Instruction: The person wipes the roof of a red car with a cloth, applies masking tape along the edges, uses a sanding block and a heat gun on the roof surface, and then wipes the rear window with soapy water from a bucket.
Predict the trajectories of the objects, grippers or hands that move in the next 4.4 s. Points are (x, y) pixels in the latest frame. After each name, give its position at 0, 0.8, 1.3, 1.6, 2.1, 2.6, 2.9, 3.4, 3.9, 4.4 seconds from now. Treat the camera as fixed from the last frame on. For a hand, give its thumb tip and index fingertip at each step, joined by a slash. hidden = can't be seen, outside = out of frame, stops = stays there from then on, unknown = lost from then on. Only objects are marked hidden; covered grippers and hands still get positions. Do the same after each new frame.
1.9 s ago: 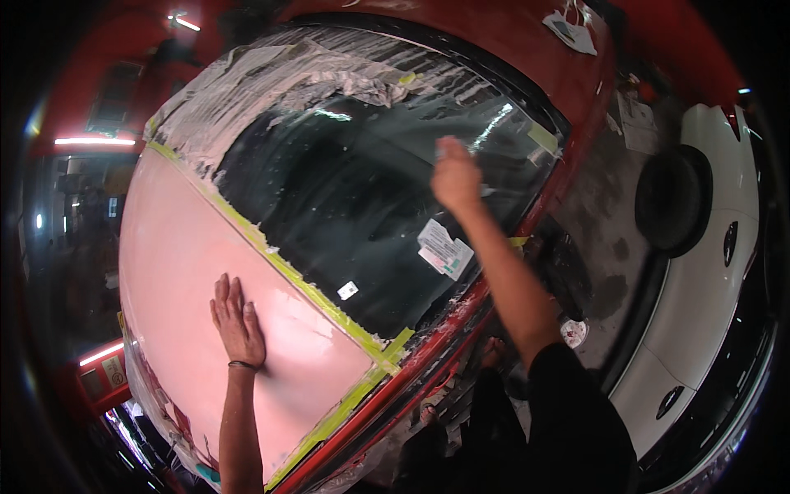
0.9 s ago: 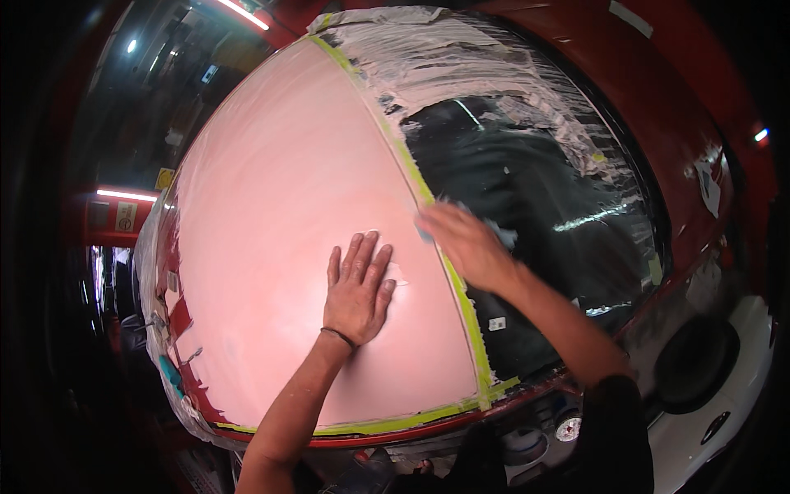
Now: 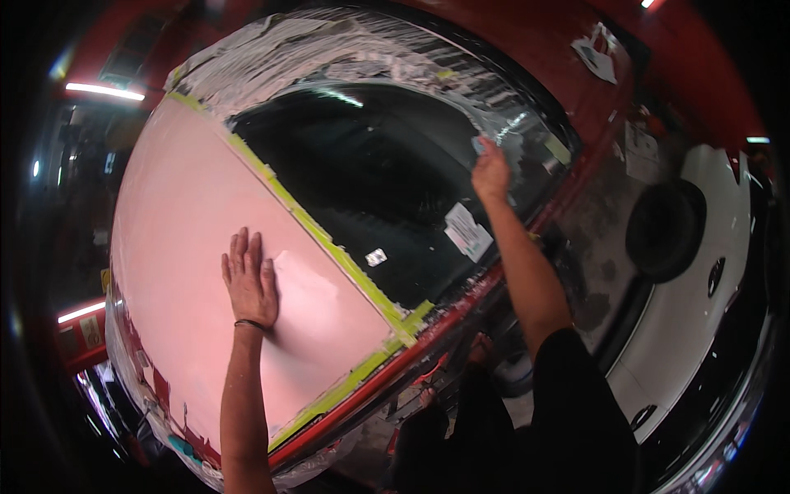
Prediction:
light blue cloth: (481, 146) (510, 372) (507, 356) (518, 375) (421, 298) (374, 227) (414, 163) (405, 217) (266, 166) (321, 81)
left hand: (267, 263)/(256, 234) (199, 228)/(199, 206) unknown
right hand: (483, 156)/(479, 139) (513, 372)/(513, 366) (497, 361)/(498, 362) (511, 385)/(514, 382) (441, 359)/(443, 330) (362, 252)/(358, 220) (402, 166)/(407, 156) (385, 231)/(391, 213) (262, 185)/(251, 171) (317, 87)/(316, 79)

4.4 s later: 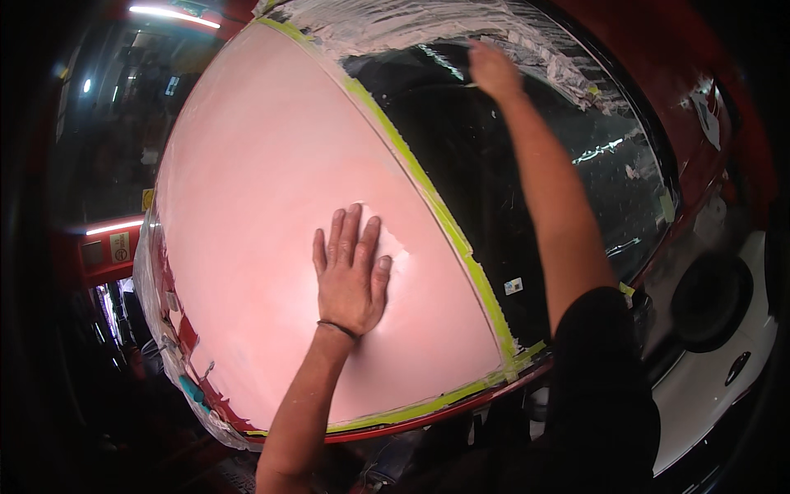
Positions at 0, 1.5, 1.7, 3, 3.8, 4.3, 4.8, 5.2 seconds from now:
light blue cloth: (474, 47) (529, 196) (587, 254) hidden outside outside outside outside
left hand: (381, 259)/(371, 220) (371, 246)/(364, 209) (373, 240)/(365, 203) outside outside outside outside outside
right hand: (470, 53)/(468, 43) (519, 189)/(517, 203) (551, 235)/(534, 246) outside outside outside outside outside

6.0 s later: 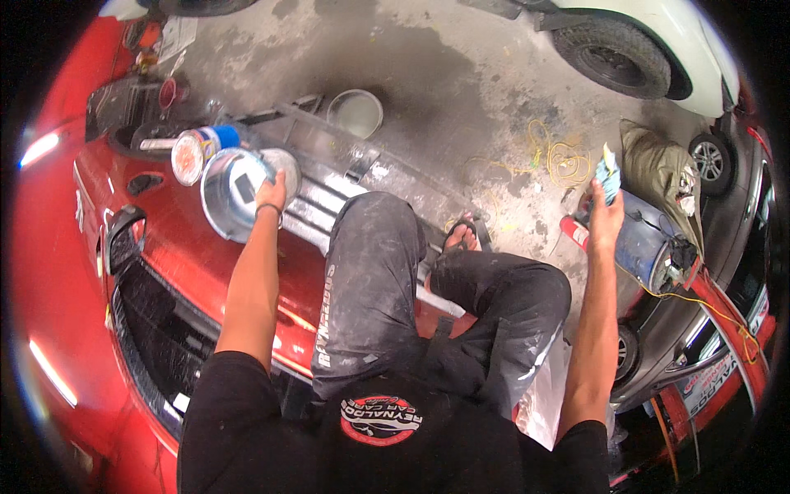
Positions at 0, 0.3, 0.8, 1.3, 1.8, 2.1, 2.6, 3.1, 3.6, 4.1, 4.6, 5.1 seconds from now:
light blue cloth: (607, 178) (675, 182) (635, 302) (549, 312) (599, 295) (629, 176) (383, 56) (380, 71) (290, 26) (210, 28) (163, 118) (111, 150)
left hand: (284, 169)/(267, 181) (283, 168)/(277, 186) (285, 171)/(280, 186) (274, 176)/(262, 191) (278, 170)/(265, 188) (262, 188)/(268, 197) (287, 201)/(279, 203) (381, 71)/(374, 68) (291, 19)/(287, 28) (223, 66)/(226, 68) (167, 129)/(161, 125) (109, 162)/(107, 172)
right hand: (597, 183)/(599, 184) (662, 179)/(661, 173) (645, 294)/(645, 288) (547, 305)/(546, 308) (591, 292)/(596, 295) (621, 175)/(628, 167) (396, 59)/(386, 51) (398, 57)/(370, 61) (294, 11)/(293, 15) (205, 25)/(208, 29) (162, 111)/(154, 123) (104, 158)/(105, 162)

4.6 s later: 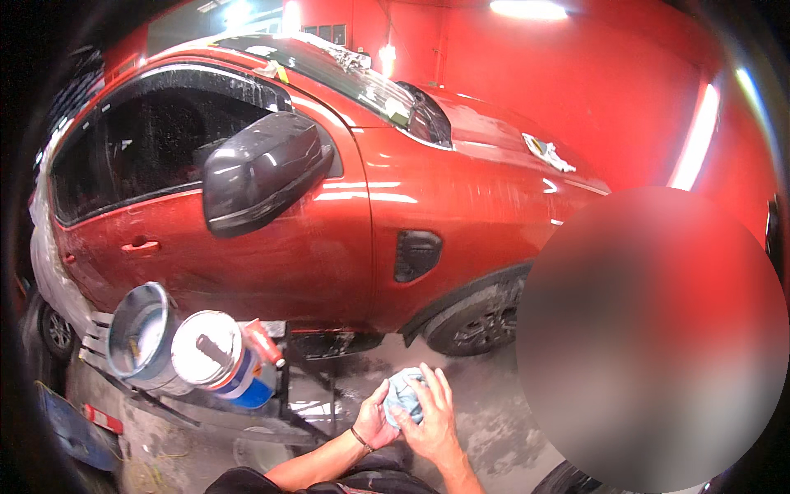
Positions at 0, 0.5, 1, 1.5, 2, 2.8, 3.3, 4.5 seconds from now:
light blue cloth: (404, 395) (529, 281) (504, 177) (498, 166) (501, 166) (497, 166) (499, 165) (495, 172)
crumpled scrap of masking paper and tape: hidden hidden (388, 60) (388, 60) (386, 64) (391, 68) (409, 82) (90, 271)
left hand: (389, 380)/(421, 379) (487, 267)/(495, 247) (370, 76)/(367, 62) (366, 71)/(371, 53) (351, 70)/(351, 68) (341, 66)/(336, 62) (382, 98)/(365, 100) (122, 268)/(123, 232)
right hand: (397, 411)/(411, 383) (536, 260)/(533, 255) (506, 162)/(502, 158) (503, 156)/(502, 151) (508, 156)/(506, 153) (504, 151)/(501, 147) (506, 152)/(503, 147) (501, 148)/(497, 142)

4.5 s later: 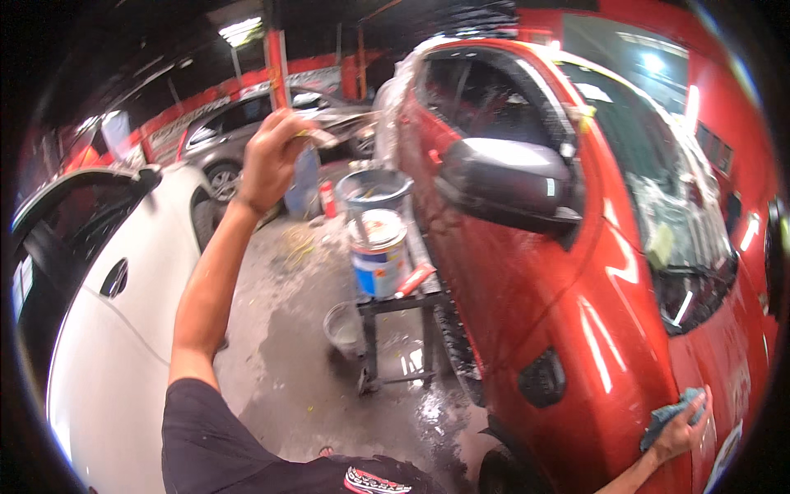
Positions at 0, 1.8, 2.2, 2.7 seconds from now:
light blue cloth: (670, 417) (295, 217) hidden hidden
crumpled scrap of masking paper and tape: (323, 132) (191, 288) (214, 235) (219, 240)
left hand: (306, 140)/(313, 131) (182, 277)/(184, 273) (206, 227)/(207, 223) (213, 225)/(213, 225)
right hand: (702, 399)/(709, 389) (300, 199)/(301, 190) (296, 300)/(299, 305) (302, 246)/(305, 249)

